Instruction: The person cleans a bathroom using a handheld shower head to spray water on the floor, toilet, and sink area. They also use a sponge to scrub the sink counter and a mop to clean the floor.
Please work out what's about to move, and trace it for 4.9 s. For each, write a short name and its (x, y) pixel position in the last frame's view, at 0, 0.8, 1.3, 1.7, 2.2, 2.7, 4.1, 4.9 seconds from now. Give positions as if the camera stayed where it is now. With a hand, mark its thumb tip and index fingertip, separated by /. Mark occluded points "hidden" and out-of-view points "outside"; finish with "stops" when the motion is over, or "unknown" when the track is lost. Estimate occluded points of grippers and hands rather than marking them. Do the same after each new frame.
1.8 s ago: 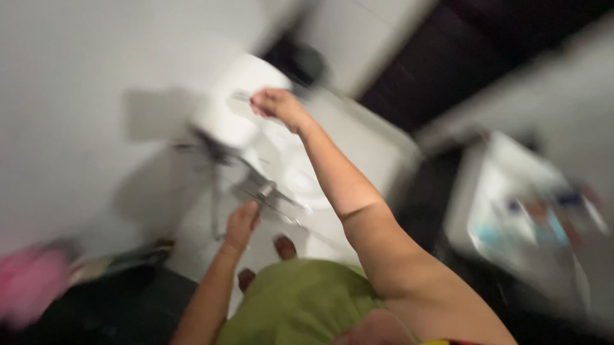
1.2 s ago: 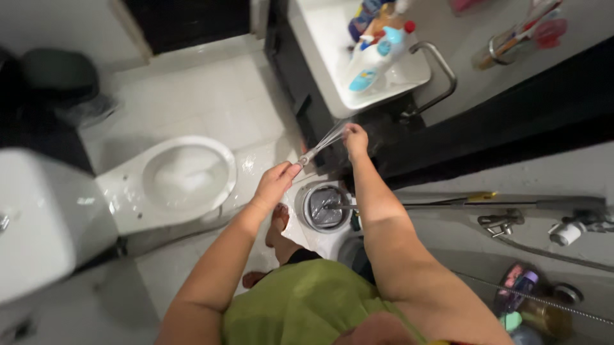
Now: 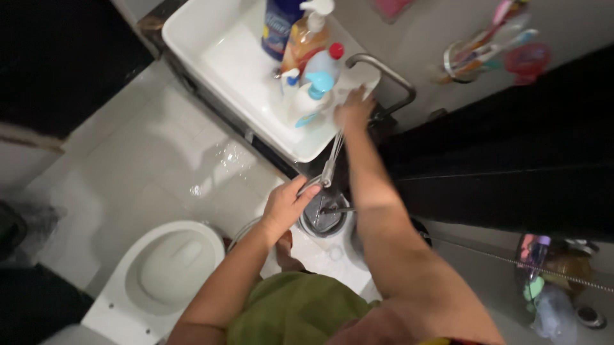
metal handheld sprayer with hose: (319, 182) (233, 165) (223, 147) (185, 125) (202, 137) (179, 160) (176, 122) (136, 68)
left hand: (317, 187)/(306, 187) (231, 172)/(221, 175) (222, 151)/(214, 153) (183, 132)/(186, 139) (196, 140)/(199, 149) (172, 165)/(190, 178) (178, 128)/(173, 136) (128, 72)/(153, 86)
right hand: (338, 108)/(352, 91) (276, 113)/(281, 116) (228, 74)/(224, 71) (214, 65)/(215, 62) (225, 81)/(221, 71) (226, 100)/(211, 80) (194, 64)/(190, 61) (194, 63)/(202, 51)

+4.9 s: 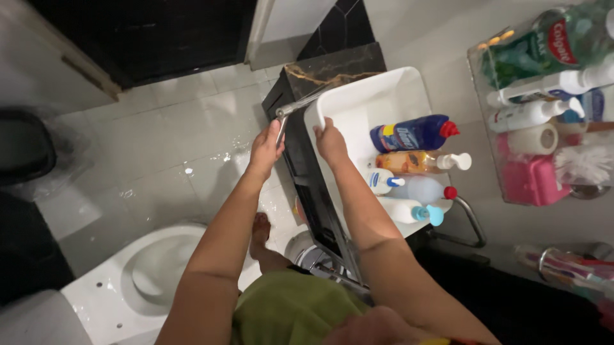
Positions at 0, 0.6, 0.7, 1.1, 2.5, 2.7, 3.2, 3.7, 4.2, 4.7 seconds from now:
metal handheld sprayer with hose: (282, 121) (257, 122) (251, 130) (238, 153) (345, 288) (369, 304) (394, 318) (409, 336) (407, 334) (404, 342)
left hand: (276, 122)/(284, 138) (253, 125)/(263, 129) (247, 134)/(257, 139) (234, 159)/(245, 168) (342, 293)/(339, 292) (368, 310)/(359, 304) (393, 328)/(379, 318) (407, 342)/(392, 328) (405, 341)/(394, 329) outside/(395, 330)
right hand: (315, 127)/(324, 119) (315, 125)/(325, 118) (315, 125)/(325, 118) (317, 121)/(326, 115) (375, 265)/(378, 254) (380, 264)/(381, 252) (405, 259)/(397, 243) (447, 300)/(452, 294) (421, 299)/(407, 284) outside/(396, 335)

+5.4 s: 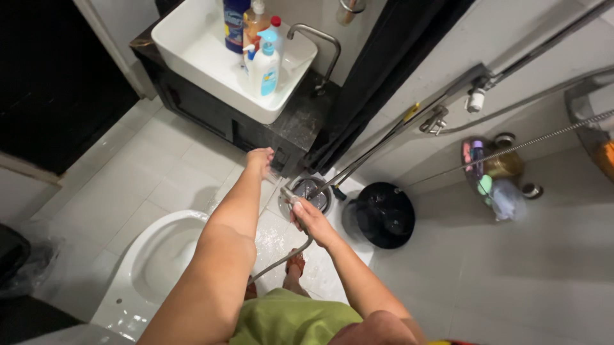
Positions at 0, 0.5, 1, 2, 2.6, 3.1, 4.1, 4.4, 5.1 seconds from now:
metal handheld sprayer with hose: (291, 198) (376, 107) (346, 61) (373, 151) (493, 204) (505, 198) (358, 209) (419, 229) (449, 215)
left hand: (272, 144)/(272, 147) (252, 180)/(244, 180) (212, 209)/(204, 211) (204, 230)/(199, 234) (272, 211)/(267, 211) (287, 209)/(281, 208) (246, 245)/(241, 243) (221, 259)/(216, 256) (257, 240)/(253, 232)
right hand: (297, 204)/(287, 203) (370, 122)/(368, 105) (342, 68)/(338, 53) (374, 157)/(367, 149) (505, 220)/(486, 195) (511, 211)/(495, 189) (362, 219)/(367, 204) (409, 234)/(415, 223) (442, 224)/(445, 215)

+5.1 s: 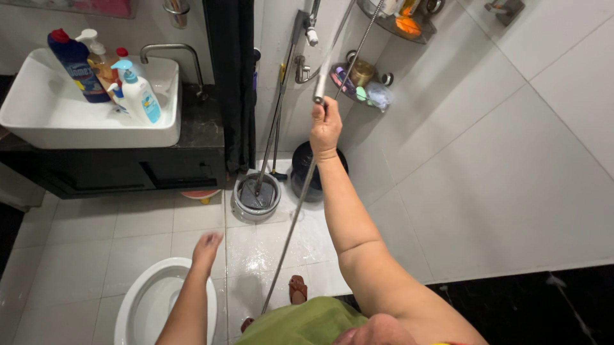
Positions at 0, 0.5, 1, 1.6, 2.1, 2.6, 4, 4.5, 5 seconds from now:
metal handheld sprayer with hose: (319, 98) (318, 109) (331, 118) (322, 120) (315, 126) (307, 114) (319, 173) (344, 174) (299, 174)
left hand: (223, 230)/(217, 229) (245, 176)/(244, 168) (253, 188)/(253, 181) (247, 190)/(249, 186) (249, 191)/(252, 188) (252, 186)/(254, 182) (267, 190)/(267, 188) (305, 161)/(306, 160) (278, 147)/(280, 148)
right hand: (317, 104)/(319, 101) (317, 114)/(317, 116) (333, 124)/(323, 128) (326, 124)/(316, 130) (318, 128)/(310, 135) (310, 119)/(302, 125) (318, 174)/(314, 177) (341, 179)/(342, 173) (298, 176)/(297, 172)

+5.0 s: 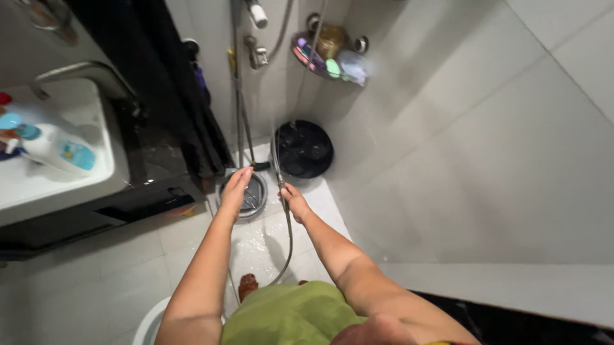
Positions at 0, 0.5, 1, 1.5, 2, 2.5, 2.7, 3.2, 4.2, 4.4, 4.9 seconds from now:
metal handheld sprayer with hose: (281, 184) (270, 155) (271, 128) (270, 153) (258, 165) (280, 166) (279, 167) (259, 172) (298, 188) (300, 194) (291, 176)
left hand: (248, 171)/(252, 168) (230, 184)/(232, 180) (227, 200)/(228, 195) (230, 181)/(234, 176) (213, 207)/(218, 201) (203, 198)/(209, 193) (204, 188)/(211, 182) (163, 235)/(171, 226) (183, 152)/(194, 151) (190, 139)/(201, 141) (205, 121)/(218, 128)
right hand: (280, 187)/(278, 181) (270, 163)/(271, 152) (270, 135)/(271, 124) (266, 154)/(263, 150) (256, 173)/(253, 165) (276, 171)/(274, 164) (275, 170)/(273, 162) (258, 181)/(255, 173) (294, 192)/(293, 182) (295, 198)/(294, 189) (287, 182)/(288, 174)

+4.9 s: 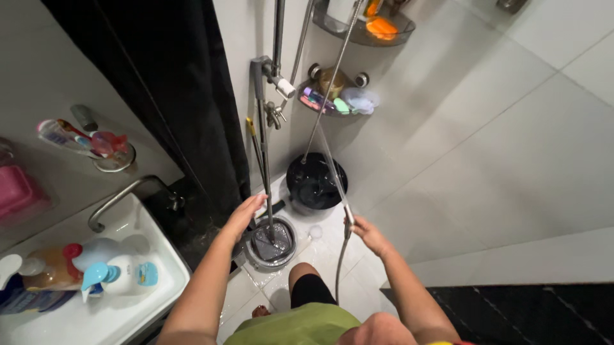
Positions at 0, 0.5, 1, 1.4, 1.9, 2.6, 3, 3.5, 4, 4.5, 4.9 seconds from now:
metal handheld sprayer with hose: (349, 219) (383, 192) (409, 201) (409, 208) (432, 203) (378, 201) (425, 263) (390, 247) (393, 235) (370, 216) (507, 263)
left hand: (259, 197)/(266, 198) (283, 98)/(292, 98) (272, 135)/(282, 133) (271, 146)/(284, 142) (265, 129)/(282, 121) (269, 110)/(281, 107) (267, 48)/(287, 45) (289, 89)/(309, 89) (308, 138)/(316, 137) (305, 168)/(311, 168) (321, 174)/(328, 174)
right hand: (349, 226)/(344, 219) (385, 204)/(378, 190) (410, 214)/(407, 195) (414, 222)/(406, 201) (437, 219)/(416, 201) (386, 217)/(373, 195) (418, 282)/(412, 246) (392, 267)/(383, 239) (388, 248)/(392, 231) (373, 234)/(378, 216) (489, 273)/(505, 260)

